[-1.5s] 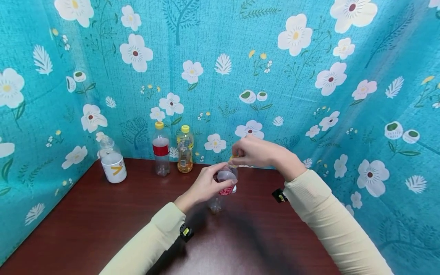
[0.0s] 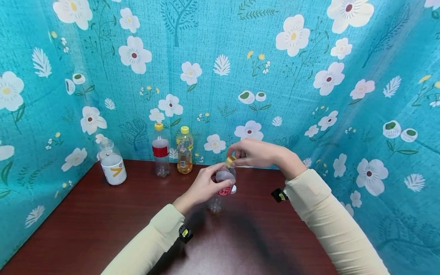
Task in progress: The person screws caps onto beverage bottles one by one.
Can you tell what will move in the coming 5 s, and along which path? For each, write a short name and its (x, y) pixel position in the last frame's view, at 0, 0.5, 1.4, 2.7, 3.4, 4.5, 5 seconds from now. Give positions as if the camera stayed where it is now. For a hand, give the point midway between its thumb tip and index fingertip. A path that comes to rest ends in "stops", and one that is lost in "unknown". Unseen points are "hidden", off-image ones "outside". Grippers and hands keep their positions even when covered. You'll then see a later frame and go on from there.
right hand: (233, 164) (239, 156) (235, 160) (232, 165) (243, 166) (232, 165) (233, 167)

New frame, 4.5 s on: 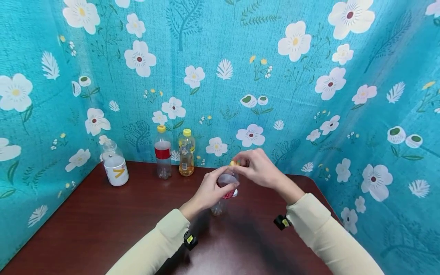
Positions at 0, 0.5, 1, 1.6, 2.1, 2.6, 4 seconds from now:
clear cola bottle with red lettered label: (225, 192) (225, 191) (222, 189) (199, 171) (184, 164) (178, 164) (177, 163)
yellow bottle cap: (234, 163) (237, 162) (231, 162) (204, 146) (184, 140) (178, 139) (177, 137)
left hand: (241, 176) (239, 176) (237, 174) (210, 157) (191, 149) (184, 147) (126, 151)
right hand: (234, 167) (235, 169) (234, 166) (239, 168) (241, 169) (239, 171) (239, 182)

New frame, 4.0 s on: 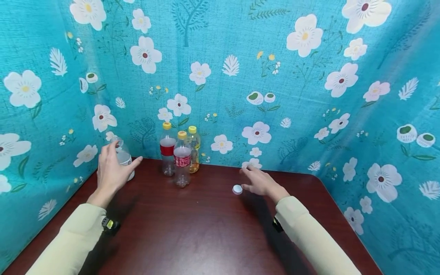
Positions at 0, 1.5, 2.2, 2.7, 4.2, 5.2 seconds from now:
clear bottle with white and yellow label: (124, 160) (122, 162) (128, 163) (139, 170) (156, 177) (175, 182)
white bottle cap: (237, 189) (235, 188) (236, 187) (239, 187) (249, 173) (249, 166)
left hand: (132, 148) (121, 147) (130, 149) (144, 155) (161, 163) (182, 168)
right hand: (244, 181) (236, 191) (238, 190) (240, 190) (246, 173) (244, 166)

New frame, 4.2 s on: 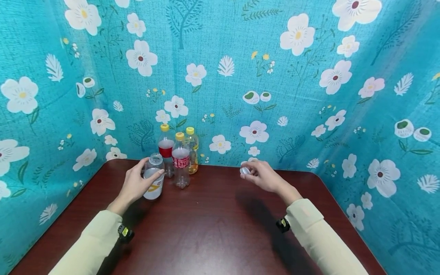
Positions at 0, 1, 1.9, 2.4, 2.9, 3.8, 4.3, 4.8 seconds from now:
clear bottle with white and yellow label: (154, 178) (172, 182) (190, 185) (206, 187) (215, 190) (225, 192) (225, 192) (222, 192)
white bottle cap: (245, 172) (244, 164) (236, 160) (230, 158) (229, 164) (231, 170) (228, 169) (223, 169)
left hand: (159, 164) (180, 168) (198, 171) (215, 174) (225, 178) (235, 180) (234, 178) (230, 176)
right hand: (244, 172) (241, 165) (234, 160) (230, 159) (229, 167) (231, 174) (233, 172) (226, 166)

